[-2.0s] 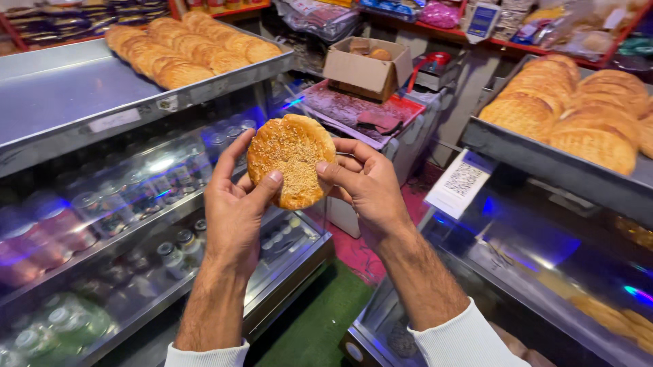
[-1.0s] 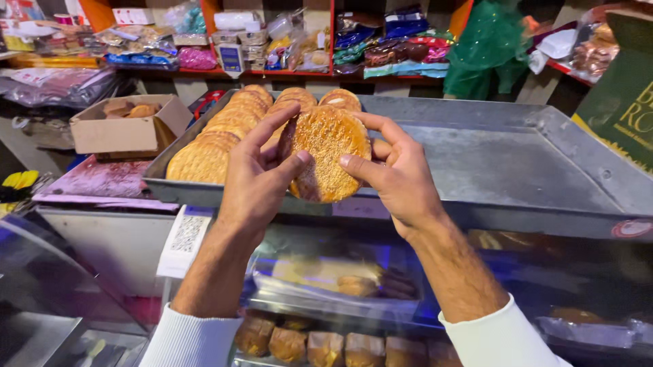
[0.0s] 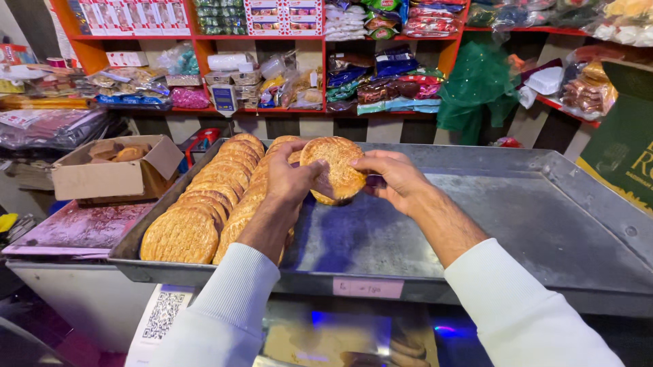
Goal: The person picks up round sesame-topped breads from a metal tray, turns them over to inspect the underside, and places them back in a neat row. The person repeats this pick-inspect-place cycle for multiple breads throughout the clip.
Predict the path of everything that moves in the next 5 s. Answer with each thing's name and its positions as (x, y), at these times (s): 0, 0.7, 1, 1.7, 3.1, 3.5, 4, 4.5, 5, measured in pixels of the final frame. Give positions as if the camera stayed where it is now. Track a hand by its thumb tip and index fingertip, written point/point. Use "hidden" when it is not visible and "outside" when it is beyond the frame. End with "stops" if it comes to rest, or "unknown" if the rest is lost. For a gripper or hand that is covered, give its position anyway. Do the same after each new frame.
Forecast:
round sesame-topped bread: (333, 169) (338, 178) (336, 181) (334, 185) stops
left hand: (322, 162)/(308, 143) (331, 188)/(330, 175) (339, 194)/(328, 178) (338, 217)/(341, 213) (337, 220)/(342, 212) (338, 218)/(342, 213) (341, 216)/(346, 206) (345, 230)/(343, 205) (343, 224)/(343, 220)
right hand: (352, 164)/(355, 158) (344, 179)/(351, 174) (345, 183)/(352, 177) (350, 200)/(354, 194) (353, 188)/(361, 194) (357, 143)/(366, 163) (346, 139)/(356, 161) (358, 203)/(362, 212) (358, 202)/(361, 211)

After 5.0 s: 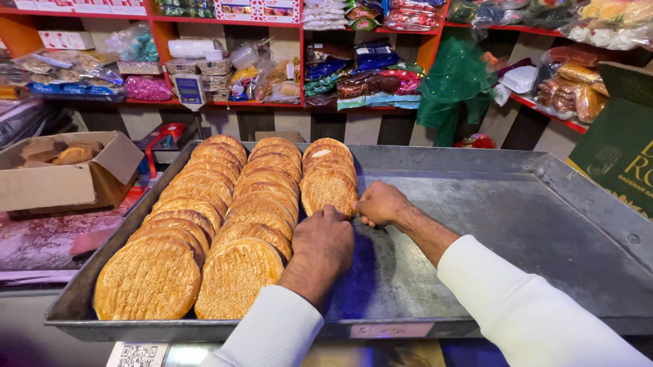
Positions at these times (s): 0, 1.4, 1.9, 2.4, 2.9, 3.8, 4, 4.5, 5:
left hand: (343, 236)/(340, 229) (372, 223)/(371, 220) (347, 235)/(351, 241) (267, 265)/(255, 314) outside unknown
right hand: (356, 208)/(359, 218) (399, 196)/(385, 203) (394, 210)/(385, 229) (331, 254)/(329, 242) (143, 334)/(142, 324) unknown

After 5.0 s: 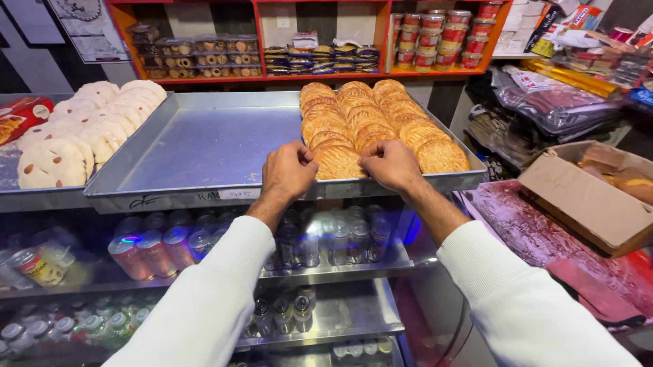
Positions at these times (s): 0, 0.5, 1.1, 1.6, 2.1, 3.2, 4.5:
round sesame-topped bread: (338, 164) (338, 164) (331, 161) (330, 159) (338, 150) (335, 140) (334, 136)
left hand: (314, 164)/(312, 163) (299, 158)/(304, 157) (318, 171)/(299, 161) (317, 172)/(301, 162) (316, 152)/(316, 152) (326, 151)/(319, 138) (317, 143)/(310, 132)
right hand: (361, 163)/(359, 163) (364, 153)/(362, 150) (354, 151)/(353, 152) (353, 149)/(351, 150) (363, 138)/(369, 132) (347, 142)/(351, 132) (356, 138)/(361, 136)

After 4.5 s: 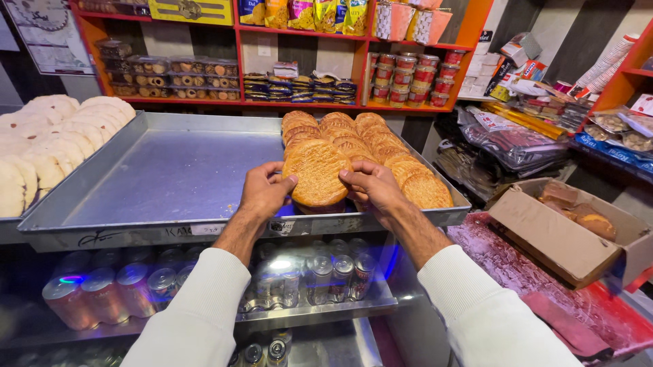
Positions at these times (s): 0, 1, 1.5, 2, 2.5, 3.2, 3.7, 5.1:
round sesame-topped bread: (317, 173) (326, 194) (312, 231) (297, 270) (333, 344) outside hidden hidden
left hand: (297, 178)/(290, 166) (318, 214)/(301, 189) (287, 228)/(279, 199) (261, 289)/(261, 238) (290, 363)/(300, 295) outside unknown
right hand: (339, 175)/(344, 173) (345, 219)/(351, 211) (331, 240)/(348, 222) (312, 292)/(340, 275) outside outside unknown

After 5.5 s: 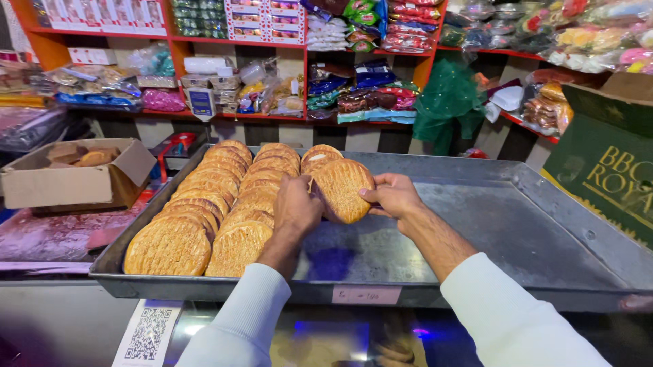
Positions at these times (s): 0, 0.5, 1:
round sesame-topped bread: (341, 190) (328, 192) (325, 196)
left hand: (314, 195)/(314, 183) (333, 219)/(338, 215) (334, 226)/(341, 225)
right hand: (360, 194)/(366, 184) (342, 198)/(348, 190) (339, 201)/(345, 195)

